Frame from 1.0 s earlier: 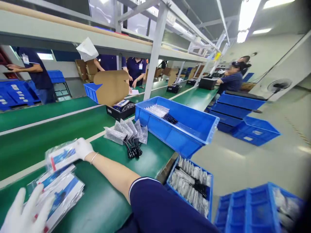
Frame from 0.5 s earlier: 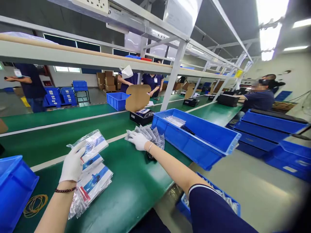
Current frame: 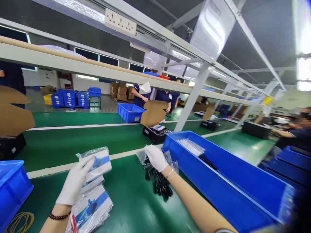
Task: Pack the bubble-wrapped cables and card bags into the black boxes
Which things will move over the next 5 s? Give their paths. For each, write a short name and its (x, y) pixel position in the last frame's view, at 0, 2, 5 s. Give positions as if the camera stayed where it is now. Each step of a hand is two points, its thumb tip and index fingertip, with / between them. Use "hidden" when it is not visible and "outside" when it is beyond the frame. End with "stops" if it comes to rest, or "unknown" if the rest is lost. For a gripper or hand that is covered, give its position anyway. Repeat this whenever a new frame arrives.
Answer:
blue and white card bag: (96, 163) (93, 155) (132, 129)
bubble-wrapped black cable: (146, 159) (91, 170) (73, 137)
left hand: (93, 161)/(96, 158) (91, 164)/(92, 163) (100, 153)/(98, 147)
right hand: (147, 151)/(144, 151) (104, 165)/(106, 148) (79, 145)/(82, 142)

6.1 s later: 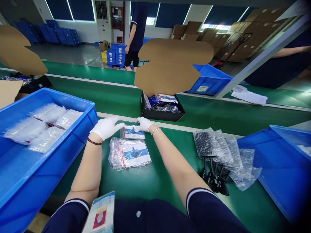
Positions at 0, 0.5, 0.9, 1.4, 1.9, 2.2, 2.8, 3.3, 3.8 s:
blue and white card bag: (133, 132) (132, 130) (136, 124) (138, 116) (137, 118) (157, 136) (151, 133) (150, 131) (151, 115)
bubble-wrapped black cable: (204, 144) (204, 144) (204, 144) (204, 144) (189, 135) (150, 117) (144, 118) (143, 114) (134, 105)
left hand: (123, 124)/(119, 120) (126, 125)/(122, 127) (129, 113)/(128, 116) (134, 119)/(135, 117) (139, 119)/(138, 116) (149, 117)/(154, 119) (146, 122)/(148, 123) (146, 120)/(148, 121) (140, 117)/(140, 115)
right hand: (136, 132)/(135, 123) (137, 124)/(137, 125) (142, 122)/(141, 119) (192, 129)/(199, 129) (196, 135)/(197, 126) (157, 130)/(154, 112) (152, 121)/(153, 124) (153, 119)/(155, 118) (147, 127)/(143, 122)

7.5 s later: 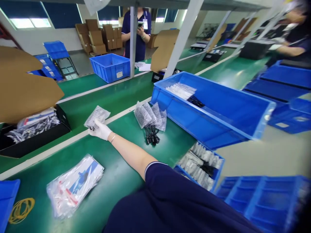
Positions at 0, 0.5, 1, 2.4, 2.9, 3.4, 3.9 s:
blue and white card bag: (82, 179) (82, 179) (82, 179) (82, 179) (82, 179) (82, 156) (56, 150)
bubble-wrapped black cable: (97, 118) (88, 121) (88, 119) (58, 114) (49, 123) (49, 123) hidden
right hand: (94, 119)/(92, 124) (94, 121)/(91, 124) (93, 121)/(94, 125) (69, 120)/(71, 116) (80, 162)/(84, 144) (90, 143)/(93, 146) (134, 117)/(143, 109)

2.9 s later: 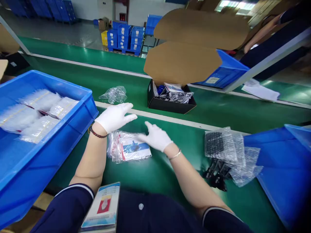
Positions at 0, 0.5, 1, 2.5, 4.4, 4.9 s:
blue and white card bag: (135, 148) (152, 133) (150, 117) (155, 134) (146, 113) (142, 110)
bubble-wrapped black cable: (215, 144) (215, 144) (222, 141) (148, 111) (136, 121) (159, 110)
left hand: (135, 115)/(132, 105) (149, 134)/(151, 132) (146, 119)/(146, 116) (154, 118)/(158, 117) (143, 114)/(145, 116) (140, 110)/(138, 96)
right hand: (139, 134)/(146, 121) (162, 128)/(159, 131) (221, 139)/(244, 140) (157, 117)/(158, 119) (143, 129)/(146, 112) (159, 116)/(155, 108)

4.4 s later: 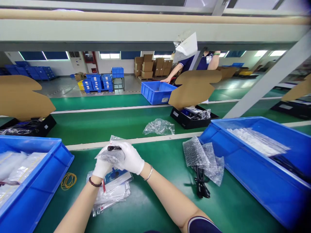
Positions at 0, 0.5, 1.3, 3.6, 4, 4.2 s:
blue and white card bag: (117, 144) (105, 144) (107, 140) (83, 140) (88, 112) (98, 117)
bubble-wrapped black cable: (111, 154) (125, 138) (124, 142) (125, 139) (129, 139) (130, 138)
left hand: (113, 146)/(114, 148) (108, 144)/(104, 133) (112, 144)/(110, 140) (79, 150)/(80, 146) (87, 116)/(88, 114) (85, 109)/(87, 112)
right hand: (113, 162)/(112, 144) (124, 144)/(122, 138) (125, 147)/(124, 144) (123, 144)/(124, 141) (129, 142)/(128, 140) (129, 142)/(128, 139)

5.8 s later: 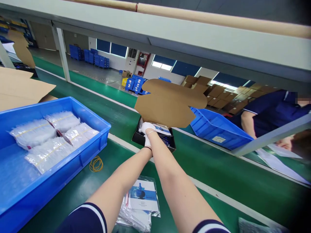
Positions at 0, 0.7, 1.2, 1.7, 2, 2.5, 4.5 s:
blue and white card bag: (142, 195) (141, 191) (183, 178) (166, 168) (178, 191) (167, 185) (168, 157)
bubble-wrapped black cable: (143, 126) (153, 134) hidden hidden hidden hidden hidden
bubble-wrapped black cable: outside outside outside (241, 228) (211, 189) (156, 151) (153, 166)
right hand: (138, 125)/(141, 125) (148, 194)/(154, 184) (208, 208)/(210, 202) outside (238, 220)/(238, 196) (170, 164)/(169, 164) (152, 172)/(159, 153)

